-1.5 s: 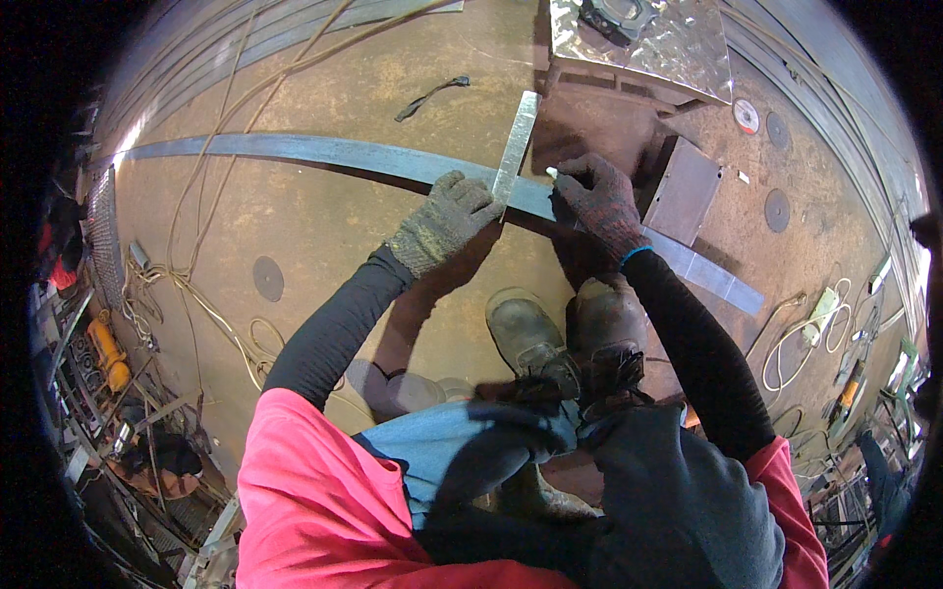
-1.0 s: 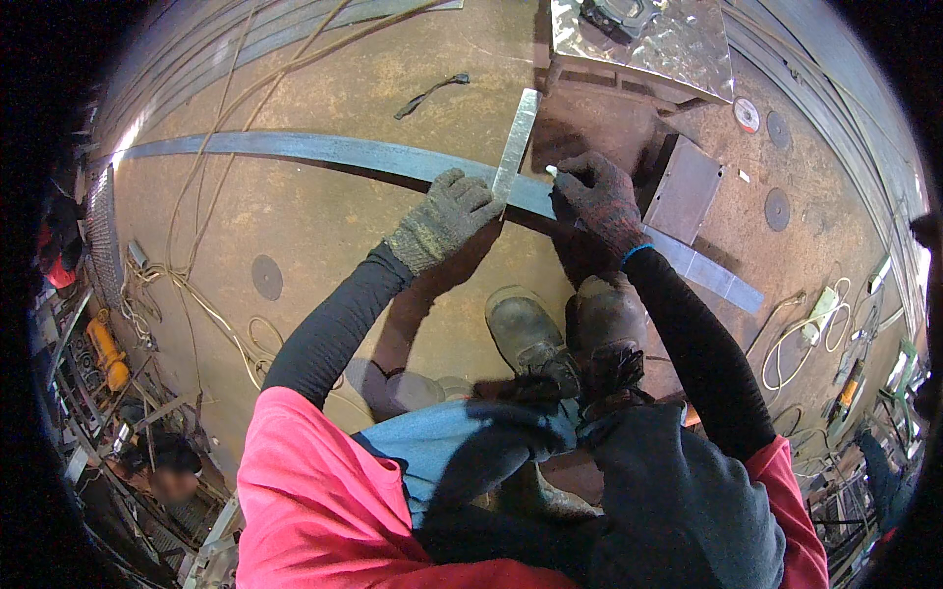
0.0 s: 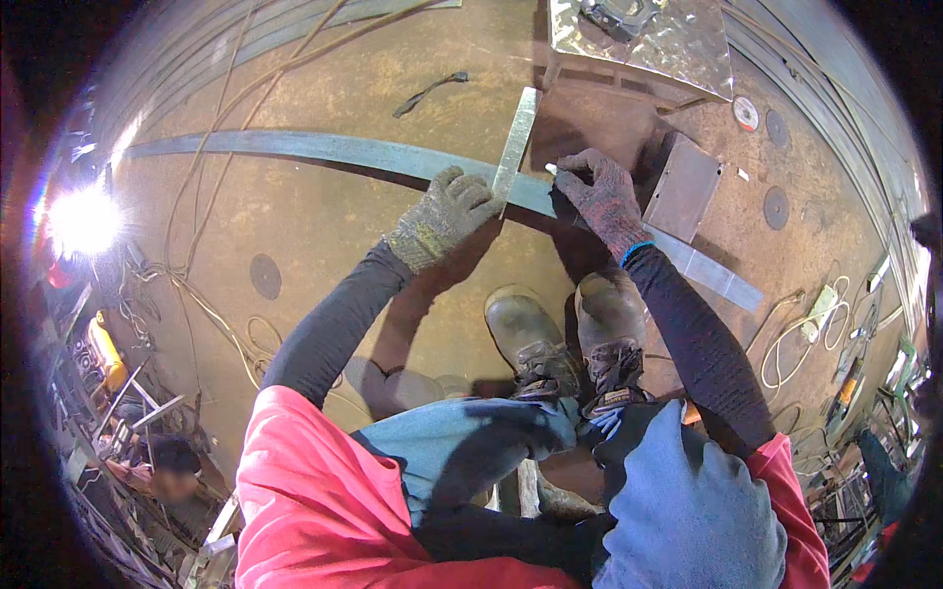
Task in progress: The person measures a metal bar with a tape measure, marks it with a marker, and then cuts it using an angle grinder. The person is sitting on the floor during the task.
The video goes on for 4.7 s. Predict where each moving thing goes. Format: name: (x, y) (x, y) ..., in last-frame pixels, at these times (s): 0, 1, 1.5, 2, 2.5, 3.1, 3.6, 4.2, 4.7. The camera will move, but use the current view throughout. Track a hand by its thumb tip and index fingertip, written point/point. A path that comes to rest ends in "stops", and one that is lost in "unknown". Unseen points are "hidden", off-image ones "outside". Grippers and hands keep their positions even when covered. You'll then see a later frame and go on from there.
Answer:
white chalk marker: (551, 168) (552, 168) (552, 168) (554, 168) (532, 174) (523, 173) (519, 171) (538, 218) (556, 269)
right hand: (562, 177)/(566, 169) (561, 176)/(566, 168) (562, 177)/(566, 170) (564, 177)/(568, 169) (541, 179)/(548, 171) (527, 176)/(535, 179) (523, 175)/(532, 176) (493, 289)/(505, 282) (569, 266)/(578, 269)

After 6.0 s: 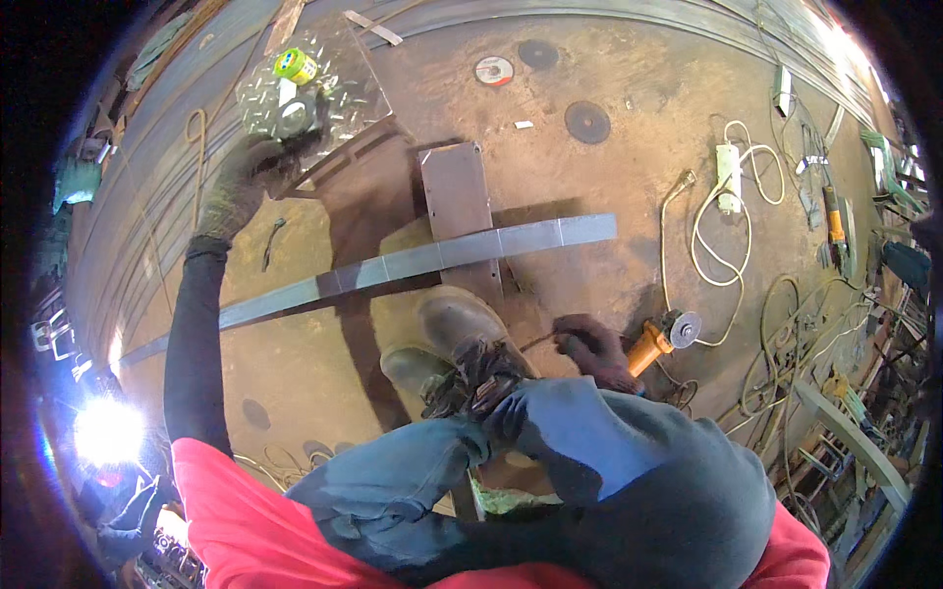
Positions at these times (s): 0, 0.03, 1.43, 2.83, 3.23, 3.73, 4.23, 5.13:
orange angle grinder: (656, 343) (656, 343) (788, 265) (864, 335) (847, 335) (682, 213) (676, 258) (662, 266)
left hand: (269, 174)/(277, 148) (273, 175)/(281, 148) (737, 559)/(741, 534) (740, 521)/(772, 509) outside (295, 382)/(275, 336) (408, 275)/(408, 234) (497, 247)/(496, 225)
right hand: (558, 344)/(555, 329) (574, 344)/(573, 329) (772, 463)/(819, 400) (810, 561)/(838, 520) (834, 459)/(831, 434) (661, 254)/(661, 252) (637, 289)/(638, 284) (625, 300)/(628, 287)

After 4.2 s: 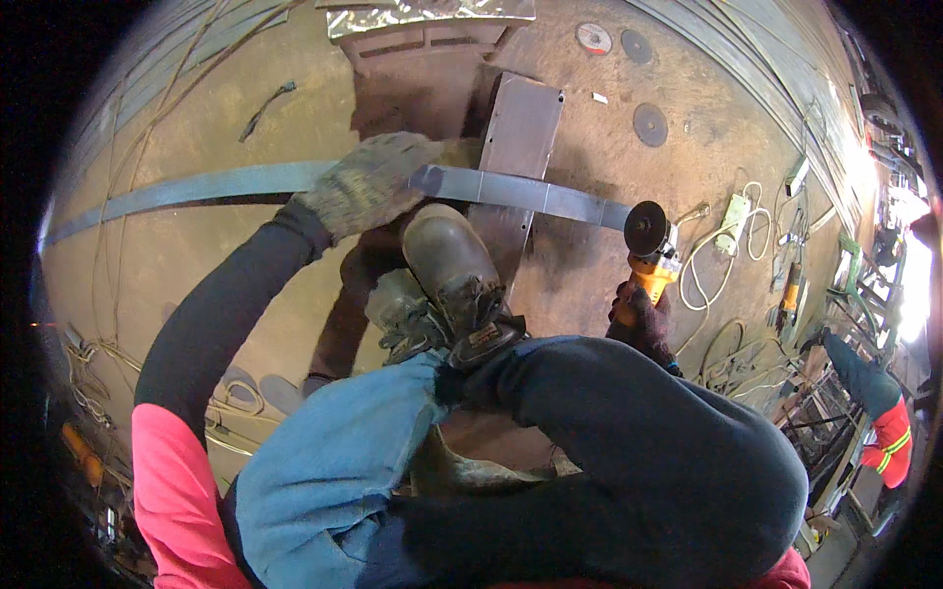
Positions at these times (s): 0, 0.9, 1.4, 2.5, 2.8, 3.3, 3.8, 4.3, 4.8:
orange angle grinder: (651, 269) (636, 271) (632, 276) (623, 273) stops
left hand: (413, 194)/(432, 147) (511, 198)/(518, 175) (474, 190)/(472, 169) (509, 201)/(520, 172) stops
right hand: (635, 288)/(632, 283) (619, 294)/(621, 282) (614, 297)/(615, 286) (622, 285)/(613, 283) (619, 286)/(609, 283) stops

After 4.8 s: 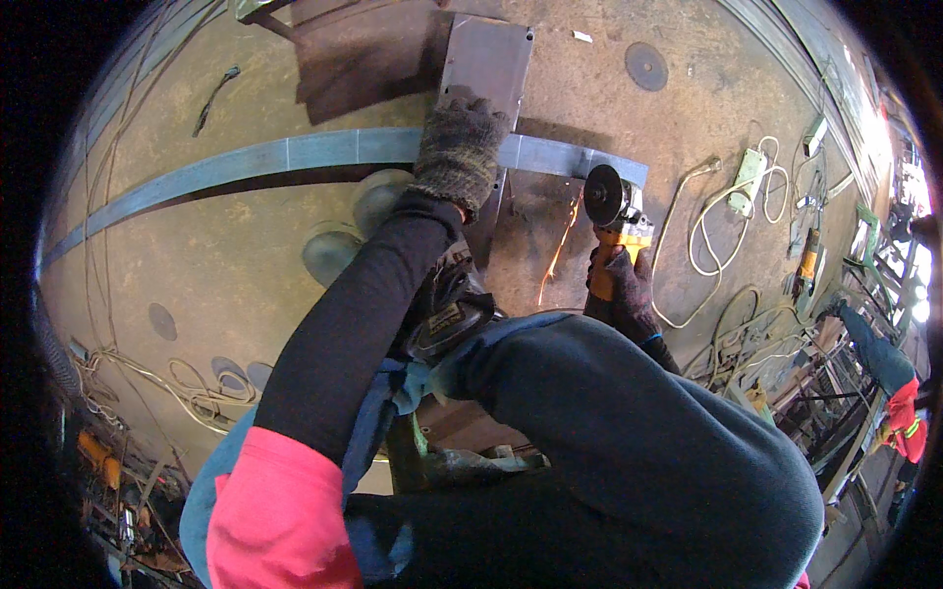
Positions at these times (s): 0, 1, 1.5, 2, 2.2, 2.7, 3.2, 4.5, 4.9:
orange angle grinder: (620, 236) (621, 230) (621, 227) (622, 222) (622, 220) (622, 217) (623, 212) (628, 202) (630, 206)
right hand: (616, 249)/(608, 245) (615, 244)/(609, 240) (615, 239)/(611, 236) (614, 233)/(608, 228) (615, 233)/(612, 226) (618, 227)/(612, 221) (617, 224)/(610, 220) (620, 215)/(614, 207) (624, 216)/(619, 210)

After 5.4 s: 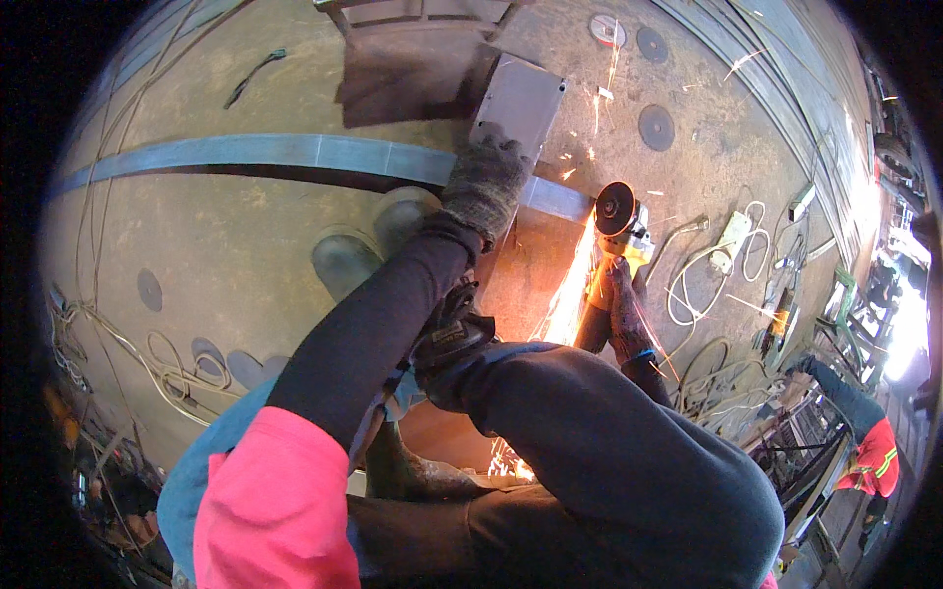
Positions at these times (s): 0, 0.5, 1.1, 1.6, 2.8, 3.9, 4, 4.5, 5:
left hand: (507, 192)/(517, 163) (512, 172)/(517, 163) (508, 193)/(519, 166) (514, 177)/(518, 165) (511, 194)/(518, 168) (511, 190)/(516, 162) (511, 187)/(516, 163) (511, 179)/(516, 165) (510, 175)/(515, 167)

